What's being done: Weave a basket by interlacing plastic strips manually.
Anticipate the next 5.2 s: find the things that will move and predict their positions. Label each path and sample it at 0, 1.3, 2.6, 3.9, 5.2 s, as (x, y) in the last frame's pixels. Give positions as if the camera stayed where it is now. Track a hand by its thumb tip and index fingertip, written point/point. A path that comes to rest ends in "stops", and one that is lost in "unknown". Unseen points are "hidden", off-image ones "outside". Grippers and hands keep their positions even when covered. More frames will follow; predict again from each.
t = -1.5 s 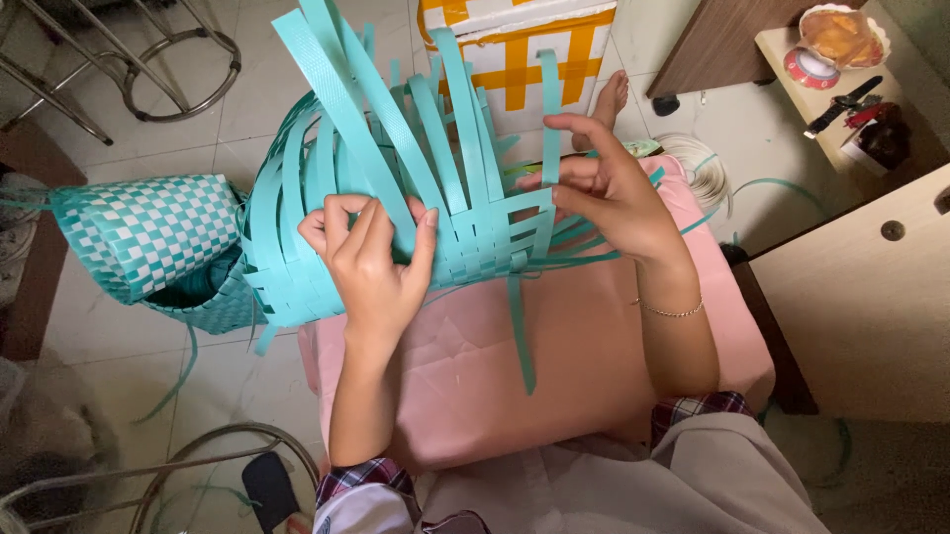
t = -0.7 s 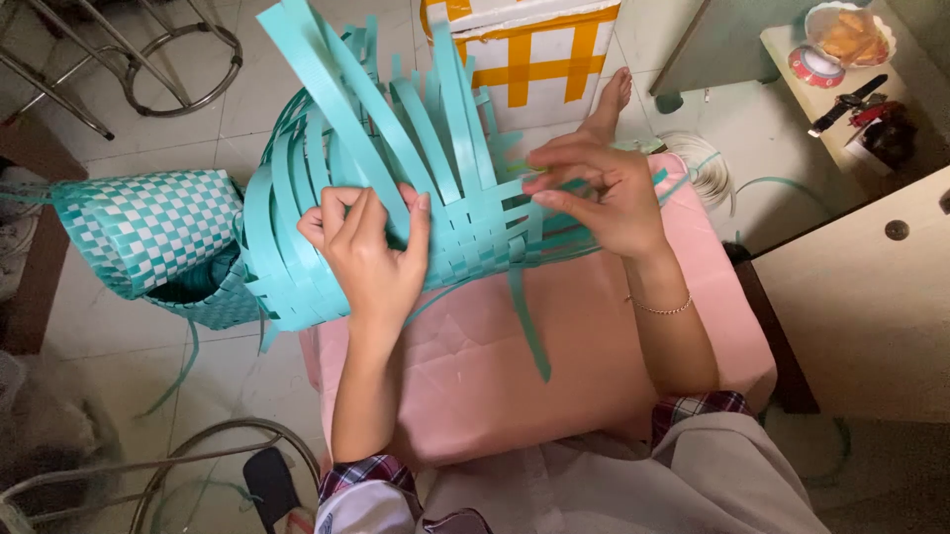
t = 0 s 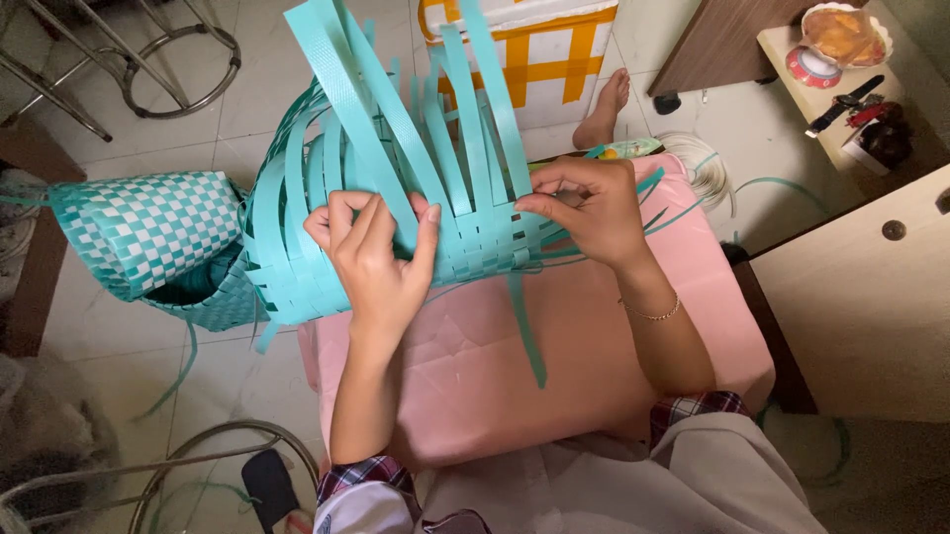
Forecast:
unfinished teal plastic-strip basket: (408, 212) (391, 211) (404, 209) (430, 233) (453, 236)
left hand: (429, 200)/(417, 225) (402, 193)/(397, 214) (411, 201)/(403, 217) (457, 203)/(441, 210) (411, 299)/(360, 230)
right hand: (518, 203)/(529, 191) (534, 214)/(547, 201) (536, 187)/(539, 171) (495, 260)/(507, 223) (526, 291)/(550, 258)

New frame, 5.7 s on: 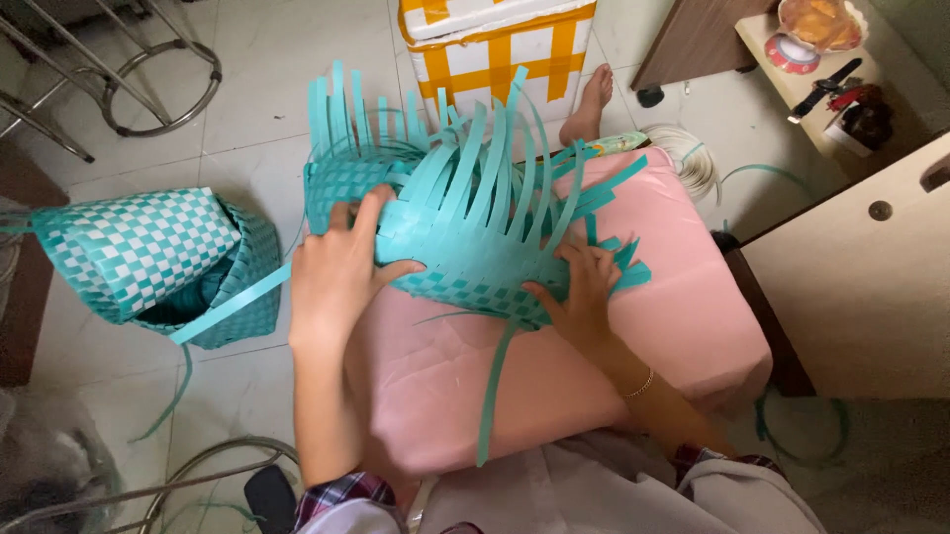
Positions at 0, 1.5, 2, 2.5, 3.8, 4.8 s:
unfinished teal plastic-strip basket: (460, 230) (447, 237) (450, 220) (449, 221) (444, 213) (443, 213)
left hand: (416, 268)/(384, 194) (426, 264)/(431, 212) (401, 249)/(386, 193) (406, 246)/(386, 191) (397, 236)/(368, 185) (395, 238)/(364, 189)
right hand: (526, 283)/(555, 256) (484, 280)/(517, 251) (581, 276)/(593, 261) (529, 275)/(563, 242) (526, 271)/(578, 243) (577, 258)/(571, 255)

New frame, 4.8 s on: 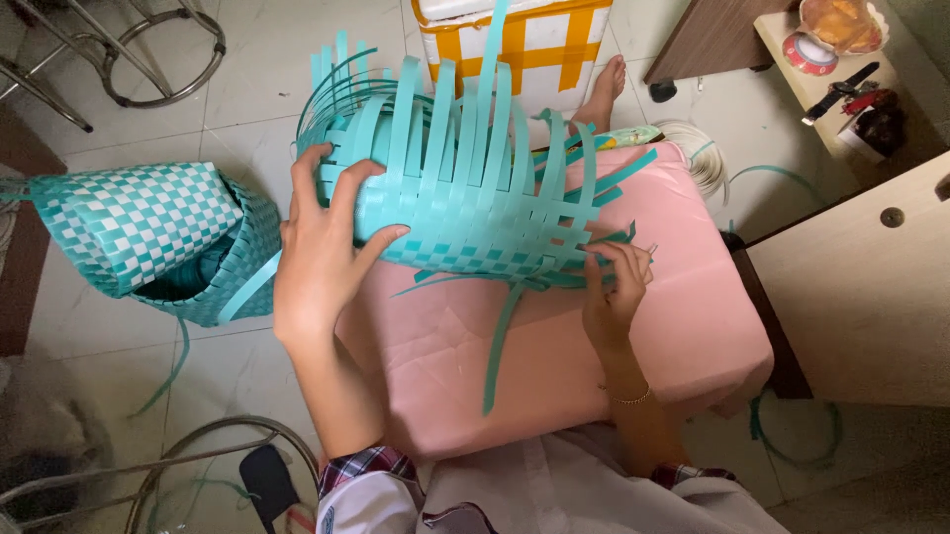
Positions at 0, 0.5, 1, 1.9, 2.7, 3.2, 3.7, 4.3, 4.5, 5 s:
unfinished teal plastic-strip basket: (457, 200) (457, 200) (457, 204) (457, 208) (458, 214) (457, 215) (461, 215) stops
left hand: (408, 224)/(378, 171) (405, 228)/(378, 171) (409, 228)/(382, 175) (408, 237)/(386, 181) (411, 239)/(392, 187) (413, 242)/(394, 188) (416, 242)/(398, 190) (417, 232)/(411, 197) stops
right hand: (590, 252)/(585, 249) (613, 258)/(604, 255) (549, 271)/(589, 236) (542, 270)/(592, 240) (520, 282)/(560, 259) (520, 281)/(558, 253) (525, 277)/(554, 267) (579, 259)/(574, 238) (625, 258)/(614, 239) (615, 250)/(602, 238)

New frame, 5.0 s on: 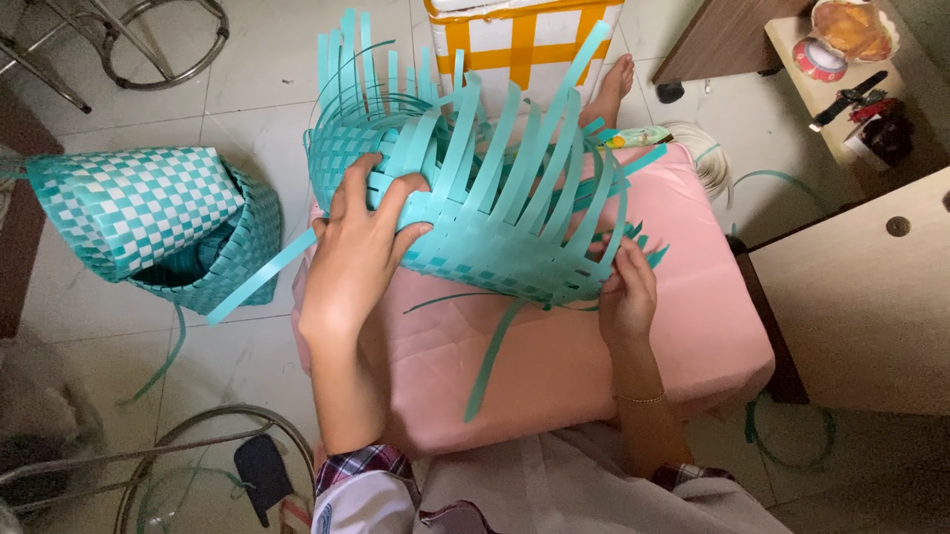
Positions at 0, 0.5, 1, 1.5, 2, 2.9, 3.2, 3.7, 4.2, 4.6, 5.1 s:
unfinished teal plastic-strip basket: (475, 215) (475, 214) (474, 217) (463, 216) (459, 213) (450, 214) (465, 210) (476, 213) stops
left hand: (428, 226)/(420, 193) (425, 228)/(420, 192) (423, 229)/(421, 195) (420, 232)/(416, 202) (411, 220)/(400, 177) (343, 213)/(368, 211) (352, 241)/(394, 245) (423, 229)/(437, 224) (438, 234)/(448, 217) (424, 232)/(436, 225) (429, 231)/(431, 224)
right hand: (624, 250)/(610, 237) (612, 264)/(602, 250) (624, 273)/(657, 263) (457, 286)/(482, 224) (462, 274)/(472, 252) (462, 288)/(469, 281) (524, 268)/(557, 246) (539, 262)/(560, 261) (538, 262)/(564, 262) (542, 263)/(569, 254) (543, 258)/(567, 245)

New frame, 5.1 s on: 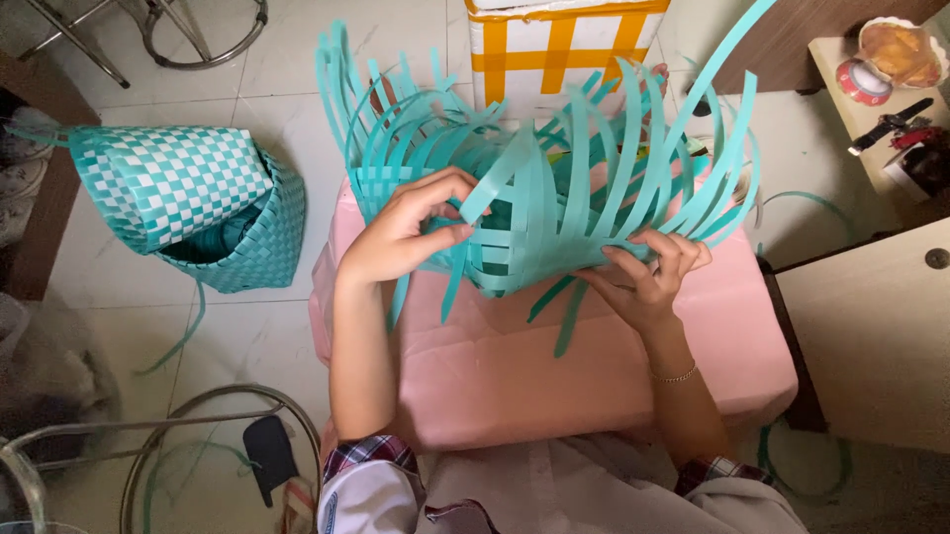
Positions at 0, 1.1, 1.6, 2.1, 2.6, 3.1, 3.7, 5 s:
unfinished teal plastic-strip basket: (520, 215) (510, 207) (516, 199) (521, 195) (517, 198) (517, 201) (516, 197) (516, 208)
left hand: (472, 224)/(475, 217) (504, 182)/(505, 165) (485, 167)/(485, 157) (477, 165)/(476, 141) (485, 174)/(504, 168) (505, 195)/(487, 199) (451, 178)/(468, 192) (509, 206)/(497, 190)
right hand: (577, 261)/(605, 249) (516, 196)/(531, 174) (499, 193)/(509, 170) (504, 184)/(515, 183) (501, 188)/(508, 161) (516, 178)/(523, 155) (521, 162)/(536, 141) (541, 170)/(589, 100)

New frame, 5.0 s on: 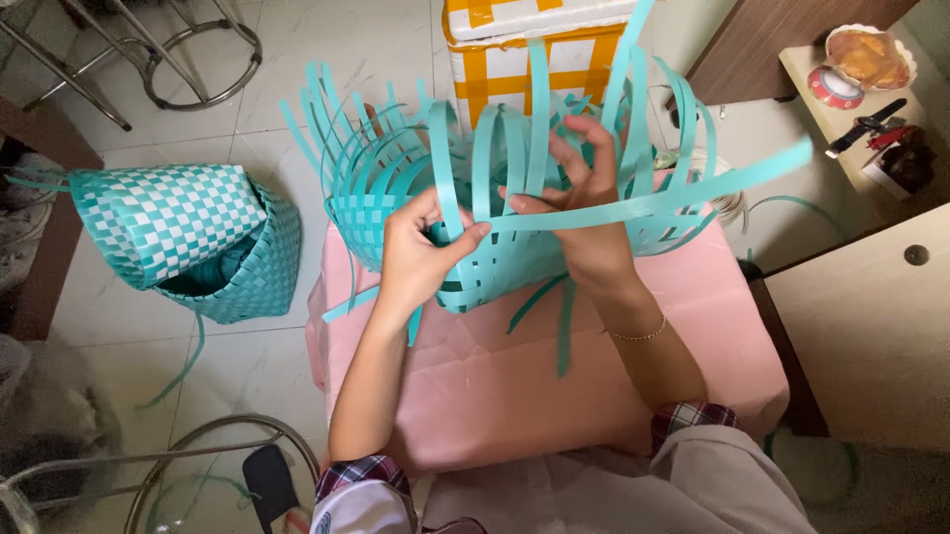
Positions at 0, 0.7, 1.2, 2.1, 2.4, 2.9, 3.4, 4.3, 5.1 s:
left hand: (487, 228)/(475, 214) (472, 206)/(463, 212) (483, 229)/(477, 217) (482, 224)/(472, 190) (466, 223)/(456, 191) (478, 229)/(463, 188) (473, 223)/(456, 182) (493, 237)/(461, 179) (483, 232)/(460, 178)
right hand: (513, 194)/(553, 129) (528, 223)/(555, 211) (502, 216)/(508, 194) (502, 206)/(525, 141) (505, 199)/(539, 126) (508, 196)/(545, 123) (511, 186)/(535, 119) (493, 217)/(518, 138) (494, 238)/(518, 131)

